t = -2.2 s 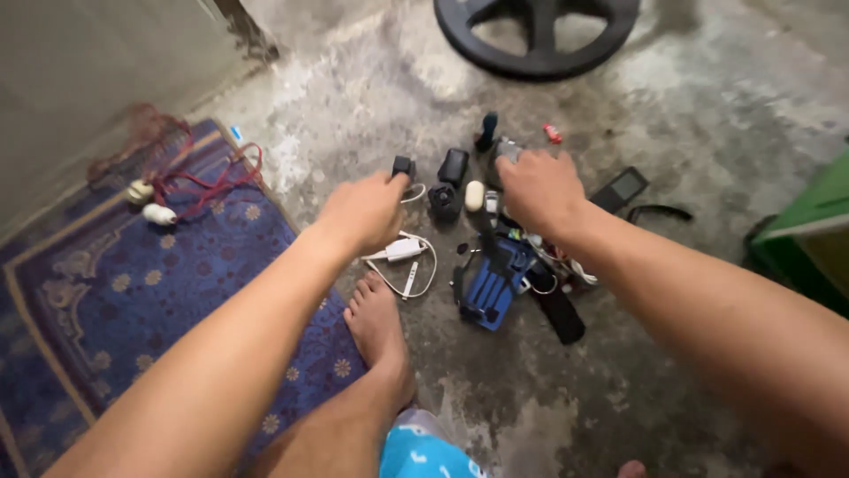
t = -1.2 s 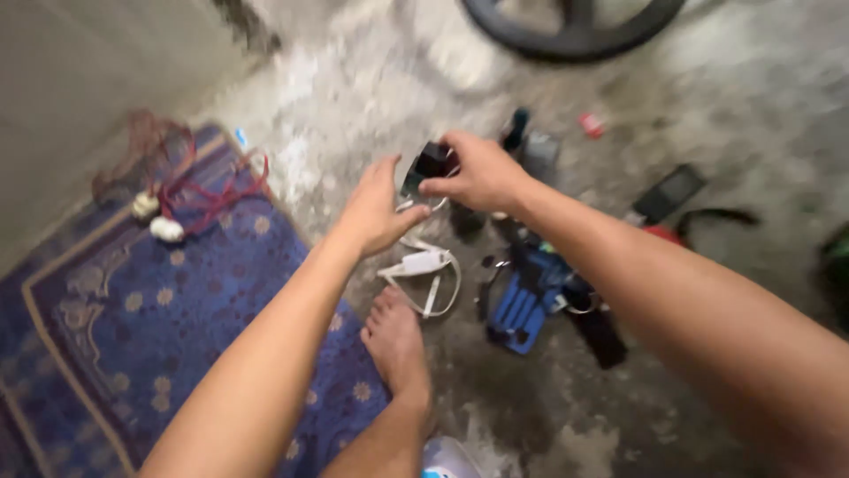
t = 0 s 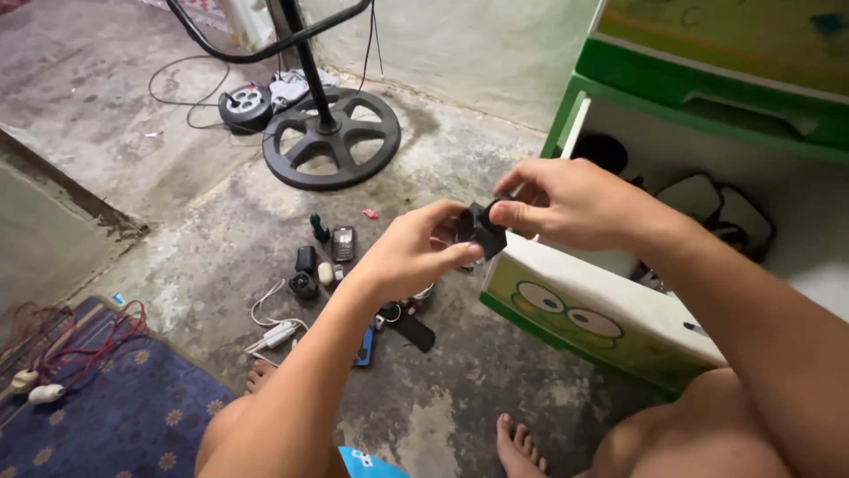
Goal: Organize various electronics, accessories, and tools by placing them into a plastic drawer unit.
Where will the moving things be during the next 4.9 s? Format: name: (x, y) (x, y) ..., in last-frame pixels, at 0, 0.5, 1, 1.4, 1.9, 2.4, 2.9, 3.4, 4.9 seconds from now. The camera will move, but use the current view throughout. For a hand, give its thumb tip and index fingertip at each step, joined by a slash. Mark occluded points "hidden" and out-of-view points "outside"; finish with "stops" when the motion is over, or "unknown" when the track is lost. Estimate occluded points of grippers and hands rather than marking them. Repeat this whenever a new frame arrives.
small black boxy device: (483, 228) (487, 216) (511, 203) (630, 209) (635, 209) (630, 203) hidden hidden hidden
left hand: (478, 252)/(476, 221) (474, 239)/(480, 221) (506, 239)/(500, 210) (563, 234)/(563, 209) (570, 233)/(572, 210) (563, 219)/(567, 195) (424, 233)/(421, 203) (269, 308)/(263, 284) (277, 329)/(282, 322)
right hand: (494, 228)/(488, 193) (504, 213)/(480, 191) (521, 225)/(506, 185) (628, 225)/(639, 200) (632, 238)/(659, 228) (634, 230)/(655, 212) (563, 138)/(567, 117) (341, 244)/(325, 225) (384, 308)/(353, 313)

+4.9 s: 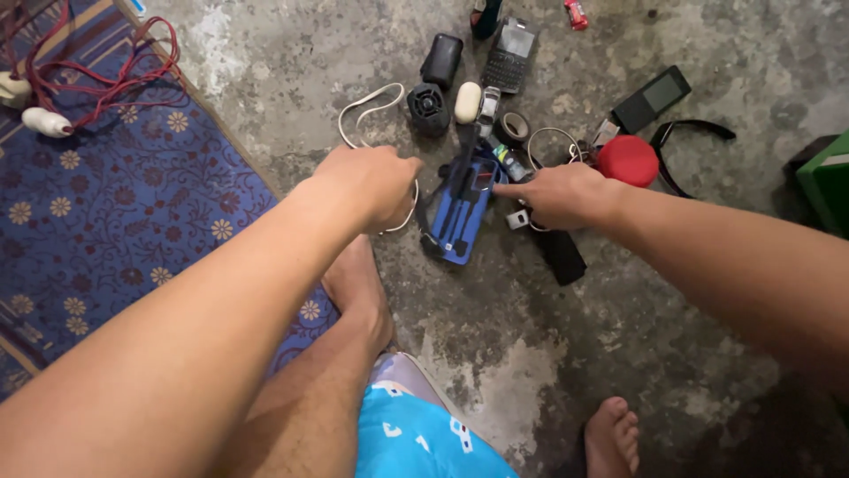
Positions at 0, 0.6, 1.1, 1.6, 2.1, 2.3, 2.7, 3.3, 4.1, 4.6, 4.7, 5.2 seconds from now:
dark teal bottle with label: (486, 17) (486, 17) (486, 17) outside outside outside outside outside outside outside outside hidden
left hand: (396, 192)/(403, 178) (377, 196)/(384, 171) (350, 107)/(354, 48) (374, 75)/(374, 6) (722, 116)/outside outside outside unknown
right hand: (542, 211)/(491, 189) (503, 116)/(506, 110) (506, 10)/outside outside (818, 65)/outside unknown

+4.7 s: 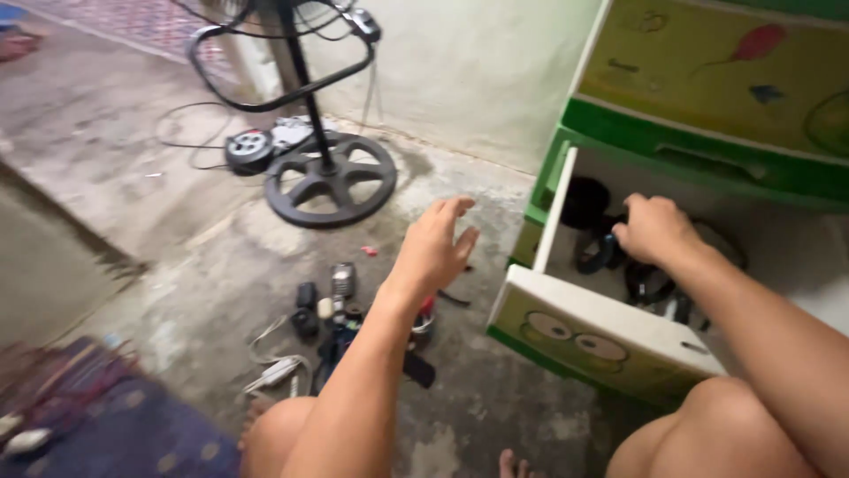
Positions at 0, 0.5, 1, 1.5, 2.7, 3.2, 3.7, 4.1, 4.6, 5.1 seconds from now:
cream oval case: (325, 308) (325, 308) (325, 308) (325, 308) (299, 317) (285, 320) (253, 276) (329, 212) (583, 224) (592, 271)
black rounded rectangular case: (306, 295) (306, 295) (306, 295) (306, 295) (306, 295) (307, 284) (297, 256) (371, 229) (634, 260) (612, 320)
left hand: (475, 232)/(470, 205) (297, 310)/(286, 281) (235, 337)/(233, 312) (265, 343)/(269, 325) (298, 326)/(287, 317) (283, 327)/(270, 321) (254, 278)/(239, 278) (335, 212)/(316, 217) (584, 236)/(554, 226) (584, 283)/(573, 266)
right hand: (611, 237)/(627, 214) (392, 233)/(395, 215) (322, 292)/(316, 283) (330, 301)/(328, 292) (301, 315)/(301, 321) (295, 305)/(297, 296) (296, 268)/(295, 261) (372, 248)/(383, 207) (642, 286)/(640, 252) (629, 341)/(627, 314)

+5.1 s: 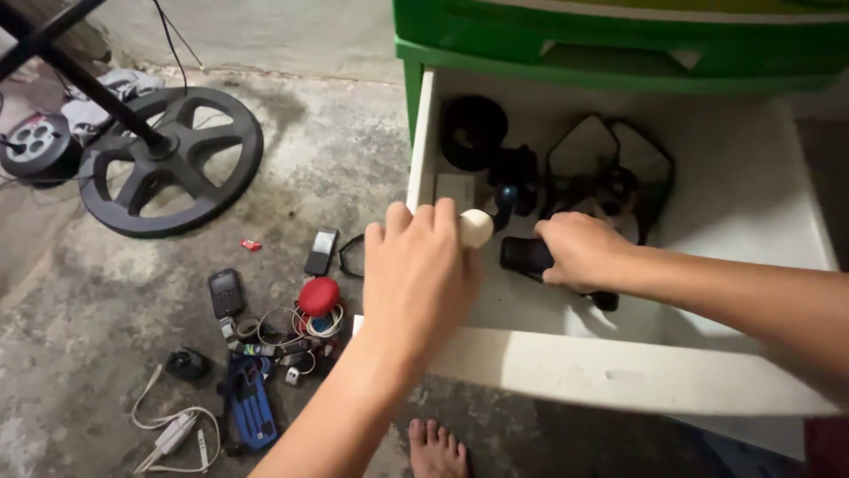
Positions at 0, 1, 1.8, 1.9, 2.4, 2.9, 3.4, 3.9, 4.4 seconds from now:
cream oval case: (474, 228) (518, 280) (525, 285) (519, 284) (521, 321) stops
black rounded rectangular case: (528, 255) hidden (513, 246) (513, 246) (513, 246) hidden hidden hidden hidden
round red case: (318, 296) (318, 296) (318, 296) (318, 296) (318, 296) (318, 296) (318, 296) (318, 296) (304, 284)
left hand: (466, 249)/(446, 229) (483, 266)/(477, 249) (490, 281)/(478, 268) (488, 279)/(478, 269) (424, 275)/(430, 244) (53, 420)/(59, 393) (91, 445)/(88, 426) (147, 428)/(150, 412) (147, 398)/(147, 387)
right hand: (549, 281)/(543, 245) (522, 293)/(501, 234) (537, 297)/(538, 273) (537, 293)/(541, 278) (528, 258)/(527, 233) (215, 275)/(232, 253) (199, 313)/(198, 298) (298, 287)/(292, 266) (323, 303)/(300, 273)

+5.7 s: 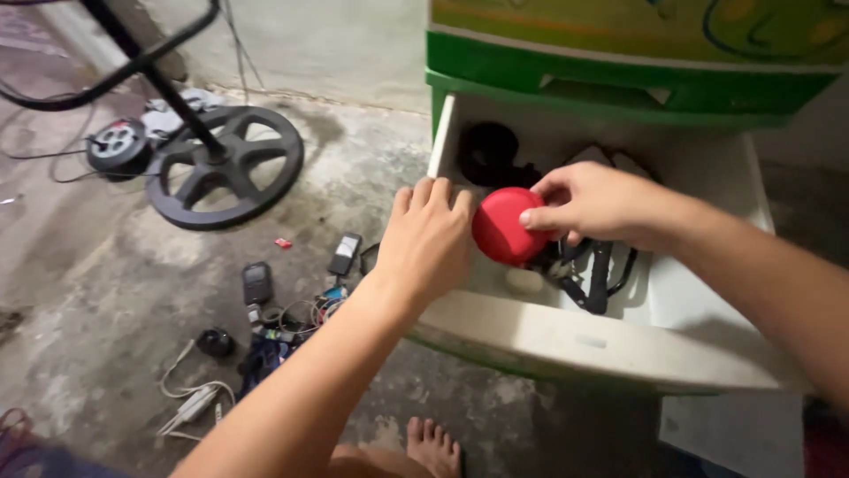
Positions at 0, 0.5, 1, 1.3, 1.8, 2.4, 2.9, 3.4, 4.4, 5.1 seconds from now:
round red case: (511, 226) (478, 258) (495, 270) stops
blue-framed glasses: (339, 334) (339, 334) (339, 334) (339, 334) (339, 334) (339, 334) (322, 342) (310, 343) (317, 338) (221, 288)
blue plastic tool tray: (277, 369) (277, 369) (277, 369) (277, 369) (277, 369) (277, 369) (277, 369) (262, 384) (273, 403) (273, 403)
left hand: (463, 235)/(466, 208) (458, 216)/(465, 193) (370, 267)/(365, 225) (200, 344)/(189, 308) (132, 424)/(121, 402) (176, 419)/(174, 404) (176, 413)/(173, 399) (174, 410)/(170, 401) (169, 394)/(168, 382) (156, 372)/(143, 355)
right hand: (523, 222)/(522, 214) (484, 255)/(497, 260) (449, 212)/(457, 196) (288, 228)/(294, 208) (237, 308)/(236, 296) (291, 338)/(291, 335) (291, 375)/(287, 374) (284, 348)/(272, 346) (317, 341)/(314, 335) (241, 277)/(233, 278)

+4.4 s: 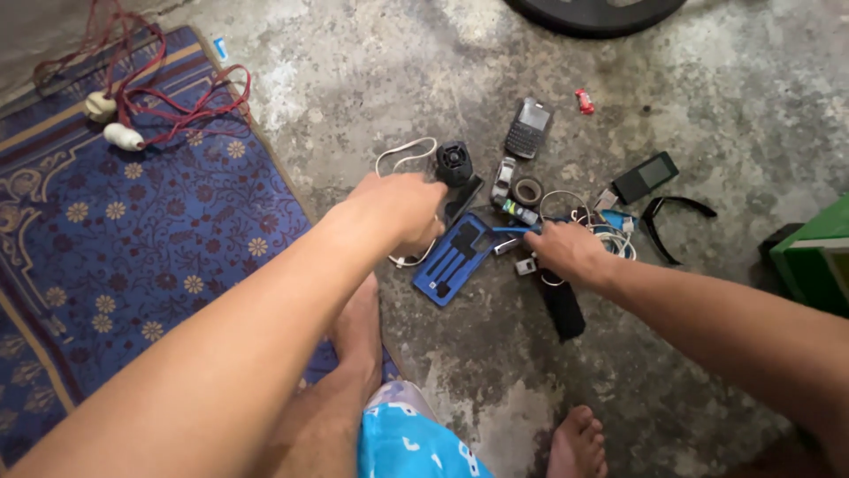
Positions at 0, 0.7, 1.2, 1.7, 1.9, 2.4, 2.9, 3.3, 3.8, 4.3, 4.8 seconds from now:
blue-framed glasses: (520, 231) (554, 153) hidden hidden hidden outside outside outside hidden hidden hidden
left hand: (435, 230)/(431, 207) (465, 218)/(454, 176) outside outside outside outside outside outside (758, 477)/(825, 389) (473, 220)/(463, 179) (490, 157)/(479, 131)
right hand: (542, 253)/(540, 242) (606, 165)/(587, 152) outside outside outside outside outside outside outside (598, 187)/(599, 177) (527, 137)/(575, 126)

